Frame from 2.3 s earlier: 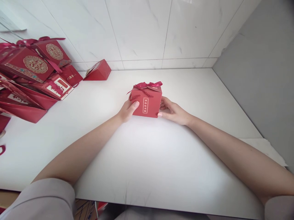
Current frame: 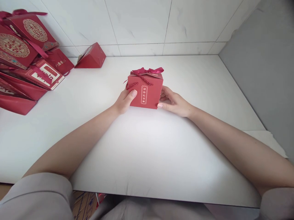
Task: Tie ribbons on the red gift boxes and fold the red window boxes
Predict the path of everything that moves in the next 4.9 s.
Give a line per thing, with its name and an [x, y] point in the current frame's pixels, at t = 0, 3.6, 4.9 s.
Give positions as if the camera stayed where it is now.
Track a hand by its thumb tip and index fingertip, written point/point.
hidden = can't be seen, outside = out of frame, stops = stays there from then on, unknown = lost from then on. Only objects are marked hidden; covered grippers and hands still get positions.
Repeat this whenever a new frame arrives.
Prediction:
left hand: [135, 91]/[145, 86] [141, 107]/[133, 74] [134, 84]/[152, 93]
right hand: [157, 106]/[153, 87] [155, 115]/[166, 71] [157, 102]/[159, 76]

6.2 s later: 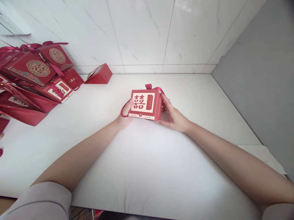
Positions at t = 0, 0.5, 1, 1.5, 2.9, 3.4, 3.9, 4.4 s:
red gift box with ribbon bow: [145, 105] [148, 109] [148, 104] [151, 105] [159, 113] [160, 112] [158, 110] [150, 111]
left hand: [133, 97]/[145, 98] [142, 115]/[133, 90] [141, 107]/[137, 89] [146, 122]/[133, 86] [151, 132]/[146, 99] [152, 132]/[146, 99] [149, 127]/[146, 97] [141, 106]/[143, 85]
right hand: [157, 123]/[162, 93] [157, 130]/[158, 97] [158, 118]/[157, 97] [165, 114]/[167, 95] [174, 103]/[166, 102] [174, 103]/[166, 102] [172, 99]/[164, 103] [167, 103]/[162, 106]

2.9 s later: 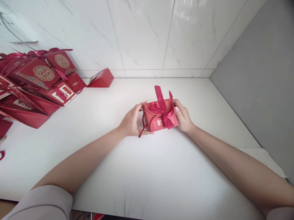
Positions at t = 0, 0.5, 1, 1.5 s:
red gift box with ribbon bow: [160, 116] [160, 115] [158, 113] [150, 114]
left hand: [152, 135]/[147, 103] [152, 135]/[147, 102] [150, 130]/[146, 100] [142, 109]/[144, 89]
right hand: [174, 107]/[166, 105] [174, 106]/[166, 106] [172, 102]/[165, 106] [167, 106]/[163, 109]

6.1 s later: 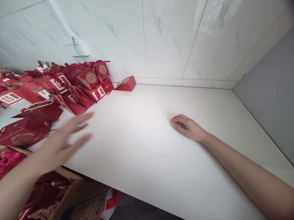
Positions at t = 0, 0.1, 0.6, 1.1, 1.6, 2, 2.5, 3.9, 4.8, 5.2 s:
red tapered window box: [127, 85] [127, 85] [127, 85] [127, 85] [128, 83] [133, 90] [166, 109] [167, 102] stops
right hand: [174, 126]/[171, 124] [175, 126]/[171, 123] [175, 123]/[171, 122] [175, 121]/[173, 117] [174, 121]/[171, 117] [174, 121]/[170, 116] [180, 112]/[185, 99] [175, 114]/[175, 105] [177, 113]/[176, 107] [177, 113]/[176, 108]

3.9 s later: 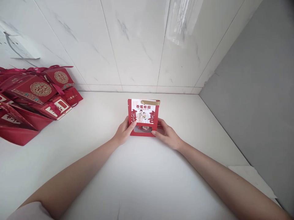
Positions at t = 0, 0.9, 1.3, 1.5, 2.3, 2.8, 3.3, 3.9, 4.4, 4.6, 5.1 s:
red tapered window box: [143, 118] [145, 116] [145, 117] [145, 116] [145, 117] [144, 117] [141, 116] [141, 116] [144, 112] [143, 113] [137, 113]
left hand: [136, 121]/[137, 116] [137, 123]/[139, 117] [138, 123]/[138, 117] [138, 123]/[139, 117] [138, 124]/[139, 117] [132, 121]/[136, 115] [129, 118]/[136, 114] [130, 119]/[134, 114] [132, 123]/[128, 108] [135, 124]/[132, 109] [124, 117]/[138, 113]
right hand: [153, 130]/[152, 118] [155, 129]/[153, 121] [155, 129]/[153, 121] [155, 129]/[154, 121] [155, 129]/[153, 121] [155, 134]/[152, 121] [157, 138]/[151, 121] [157, 139]/[151, 122] [153, 135]/[153, 121] [153, 136]/[150, 122] [153, 140]/[148, 121]

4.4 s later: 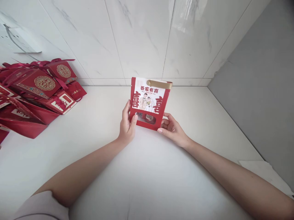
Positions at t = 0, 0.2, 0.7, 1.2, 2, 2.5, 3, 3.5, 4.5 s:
red tapered window box: [149, 104] [148, 105] [141, 106] [144, 115] [147, 116] stops
left hand: [137, 116]/[132, 101] [139, 117]/[136, 102] [128, 110]/[142, 107] [125, 106]/[152, 114] [130, 108]/[153, 113] stops
right hand: [159, 129]/[159, 115] [159, 129]/[155, 115] [158, 134]/[153, 114] [161, 131]/[158, 109] stops

